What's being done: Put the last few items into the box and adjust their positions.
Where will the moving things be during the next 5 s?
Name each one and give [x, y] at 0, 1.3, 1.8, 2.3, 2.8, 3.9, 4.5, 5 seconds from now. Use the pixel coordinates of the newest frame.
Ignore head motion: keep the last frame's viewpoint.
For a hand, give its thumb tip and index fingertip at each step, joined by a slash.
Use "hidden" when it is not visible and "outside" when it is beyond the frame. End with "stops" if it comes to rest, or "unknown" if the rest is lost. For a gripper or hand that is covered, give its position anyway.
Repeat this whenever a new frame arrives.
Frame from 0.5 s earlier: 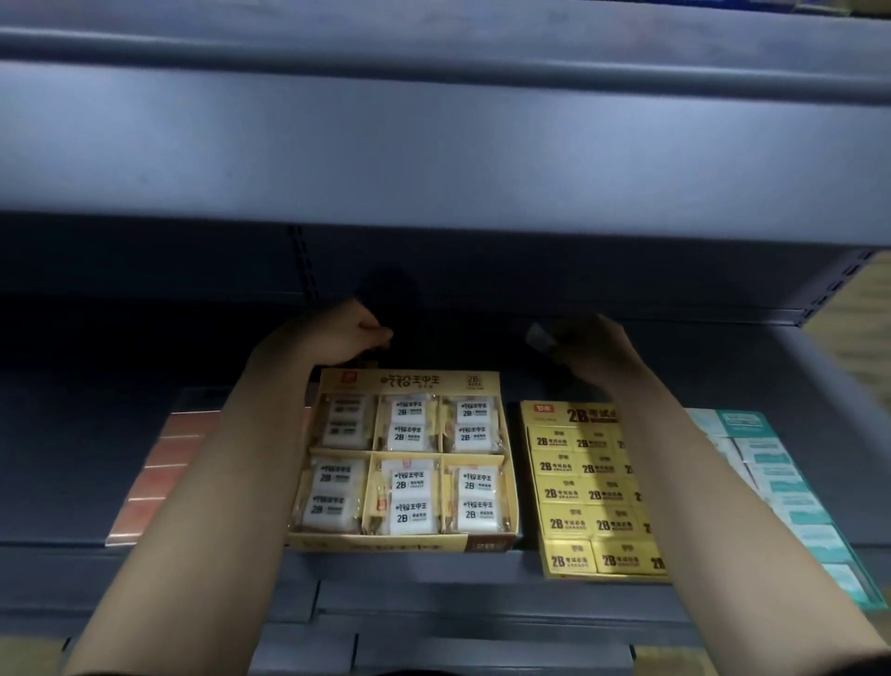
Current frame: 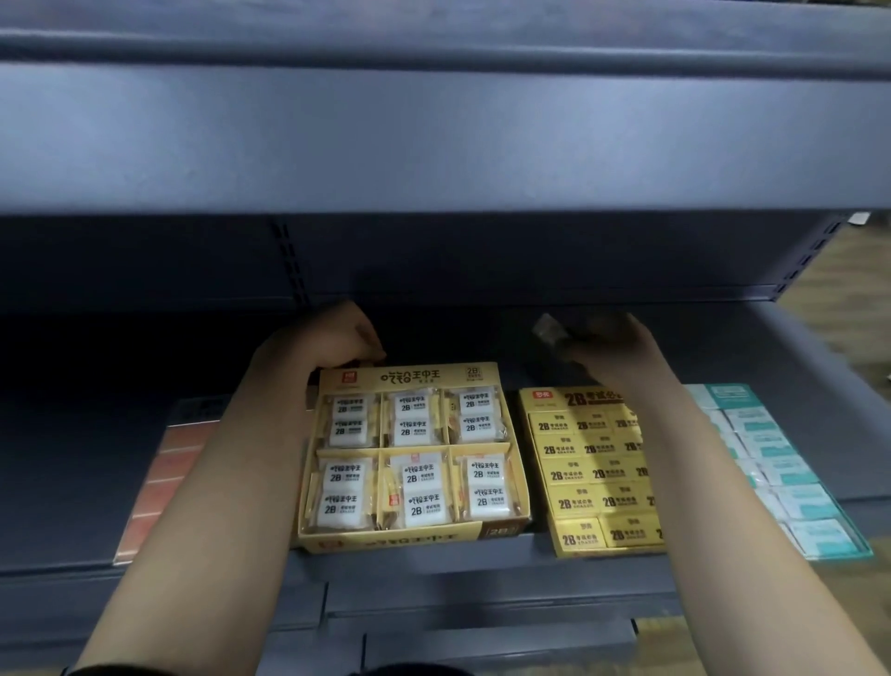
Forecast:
teal and white eraser: [551, 332] [870, 478] outside outside outside outside [886, 579] [886, 579]
yellow 2B eraser: hidden [645, 412] [677, 424] [677, 425] [651, 430] [661, 443] [681, 508] [691, 529]
left hand: [385, 356]/[384, 361] [640, 392]/[649, 386] [674, 404]/[680, 399] [674, 407]/[677, 400] [647, 413]/[651, 405] [661, 431]/[655, 425] [687, 510]/[684, 480] [703, 538]/[694, 513]
right hand: [552, 338]/[566, 355] [748, 438]/[745, 462] [831, 473]/[825, 477] [851, 535]/[847, 517] [798, 539]/[804, 517] [744, 518]/[769, 501] [788, 437]/[784, 438] [788, 435]/[783, 436]

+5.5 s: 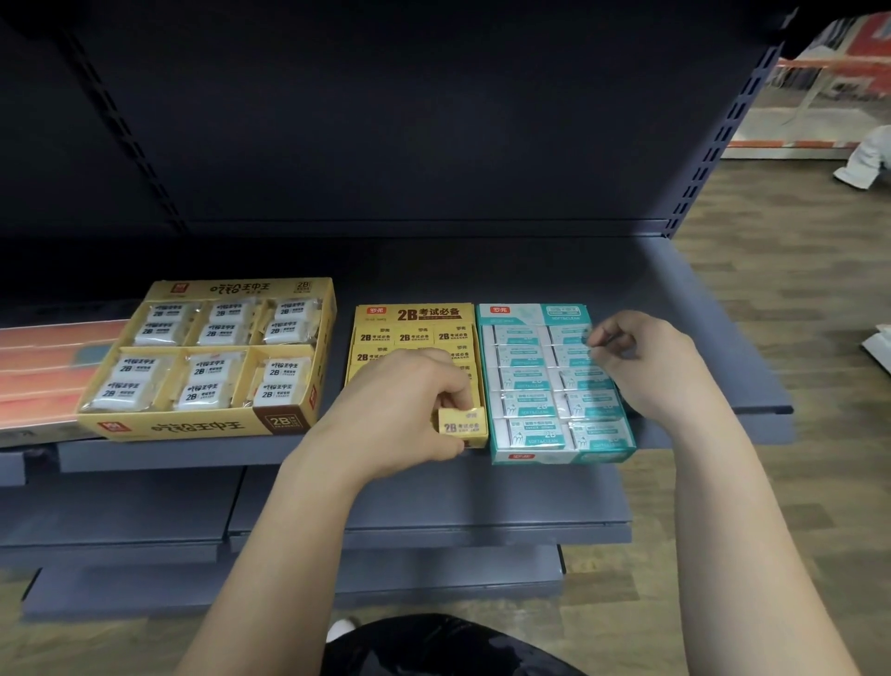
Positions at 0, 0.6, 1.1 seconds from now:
yellow 2B eraser: [462, 422] [463, 420] [435, 406]
left hand: [470, 444]/[473, 410] [465, 437]/[489, 395] [435, 423]/[461, 385]
right hand: [599, 346]/[590, 344] [598, 344]/[591, 345] [568, 333]/[561, 333]

